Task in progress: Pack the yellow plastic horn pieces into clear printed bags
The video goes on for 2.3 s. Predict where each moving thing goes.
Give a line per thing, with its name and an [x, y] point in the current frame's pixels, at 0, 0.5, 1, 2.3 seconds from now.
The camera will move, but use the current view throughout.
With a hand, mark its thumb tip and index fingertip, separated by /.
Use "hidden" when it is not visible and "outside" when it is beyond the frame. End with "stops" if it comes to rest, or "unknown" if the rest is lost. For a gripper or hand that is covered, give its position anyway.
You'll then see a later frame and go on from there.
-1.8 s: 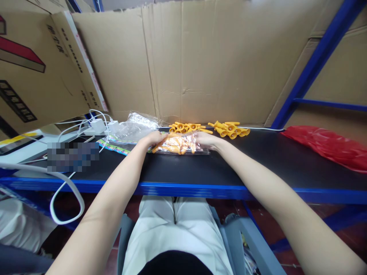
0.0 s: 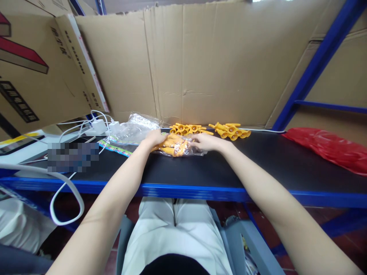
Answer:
clear printed bag filled with yellow horns: [178, 146] [179, 147] [180, 154] [182, 155]
left hand: [168, 135]/[161, 136] [173, 134]/[173, 135] [175, 137]/[170, 143] [174, 133]/[174, 134]
right hand: [191, 145]/[189, 145] [188, 143]/[192, 151] [201, 139]/[204, 142] [197, 134]/[200, 134]

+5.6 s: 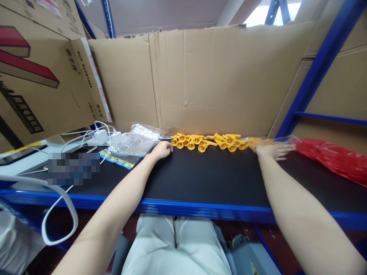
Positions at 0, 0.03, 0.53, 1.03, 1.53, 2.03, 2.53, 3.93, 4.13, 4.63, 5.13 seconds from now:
clear bag with colorful printed header: [129, 147] [129, 147] [129, 147] [129, 147] [127, 146] [133, 138] [173, 129] [160, 146] [160, 145] [157, 144] [154, 146]
yellow plastic horn: hidden hidden hidden hidden hidden hidden [229, 140] [195, 132] [191, 156] stops
left hand: [167, 149]/[172, 152] [167, 149]/[172, 152] [167, 149]/[173, 152] [161, 148]/[159, 141] [151, 149]/[151, 145] [150, 137]/[151, 127] [172, 140]/[186, 128] [168, 150]/[168, 149] [167, 151]/[168, 150] [180, 150]/[175, 149] [180, 154]/[172, 153]
right hand: [261, 143]/[291, 146] [261, 143]/[289, 144] [257, 143]/[266, 141] unknown

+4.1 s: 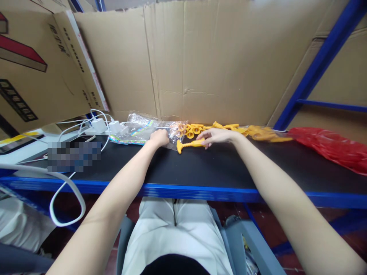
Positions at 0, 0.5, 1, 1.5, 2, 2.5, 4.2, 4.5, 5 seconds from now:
clear bag with colorful printed header: [159, 133] [157, 132] [153, 134] [152, 134] [150, 135] [150, 138] [171, 133] [191, 139] [185, 143]
yellow plastic horn: [190, 144] [191, 144] [191, 143] [195, 142] [192, 143] [191, 137] hidden [177, 140] [173, 145]
left hand: [167, 140]/[167, 139] [180, 139]/[174, 138] [179, 143]/[172, 142] [179, 143]/[171, 144] [176, 142]/[173, 146] [177, 144]/[169, 145] [157, 131]/[155, 127] [165, 132]/[169, 130] [170, 137]/[167, 131]

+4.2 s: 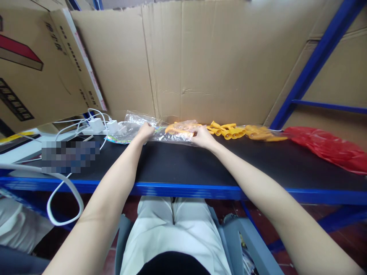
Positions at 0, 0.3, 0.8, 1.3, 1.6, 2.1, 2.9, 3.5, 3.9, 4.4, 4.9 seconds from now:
clear bag with colorful printed header: [169, 133] [188, 138] [183, 142] [174, 140] stops
yellow plastic horn: hidden [175, 139] [170, 145] [165, 144] stops
yellow plastic horn: hidden hidden hidden hidden hidden [223, 132] [219, 130] [215, 116] [198, 135] [197, 135] [180, 139]
left hand: [155, 130]/[153, 127] [163, 132]/[167, 129] [167, 137]/[165, 131] [159, 136]/[155, 125] [164, 134]/[162, 123] [167, 135]/[164, 130] [167, 135]/[165, 130] [167, 137]/[163, 132] [166, 136]/[162, 132] stops

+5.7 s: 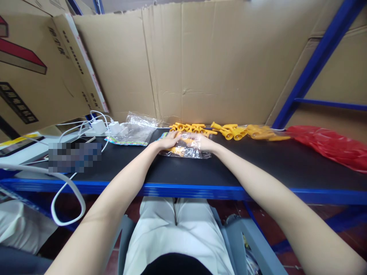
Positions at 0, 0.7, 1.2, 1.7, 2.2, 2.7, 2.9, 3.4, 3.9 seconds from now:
clear bag with colorful printed header: [183, 146] [185, 145] [184, 146] [179, 145] [179, 144] [179, 145] [179, 145] [176, 146] [176, 144]
yellow plastic horn: [185, 141] [187, 140] [182, 141] [174, 142] stops
yellow plastic horn: hidden hidden hidden hidden [210, 141] [210, 132] [207, 133] [197, 144] [193, 139]
left hand: [181, 135]/[179, 131] [188, 139]/[185, 132] [187, 140]/[185, 133] [180, 142]/[179, 135] [180, 143]/[178, 135] [179, 143]/[179, 135] [180, 142]/[178, 135] [177, 134]/[174, 131] unknown
right hand: [186, 145]/[182, 142] [187, 144]/[182, 139] [186, 144]/[180, 140] [203, 142]/[198, 141] [205, 134]/[203, 137] [215, 137]/[209, 133] [212, 139]/[206, 136] [201, 150]/[200, 149] [199, 145]/[200, 145]

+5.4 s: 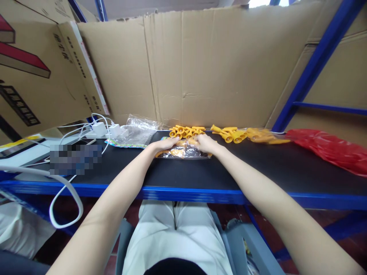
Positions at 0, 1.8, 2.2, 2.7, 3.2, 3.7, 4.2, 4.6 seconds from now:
right hand: [192, 145]/[194, 144] [196, 140]/[193, 136] [196, 143]/[199, 143] [199, 143]/[199, 144] [195, 143]/[193, 144] [192, 143]/[189, 143] [191, 142]/[191, 145] [192, 142]/[192, 146]

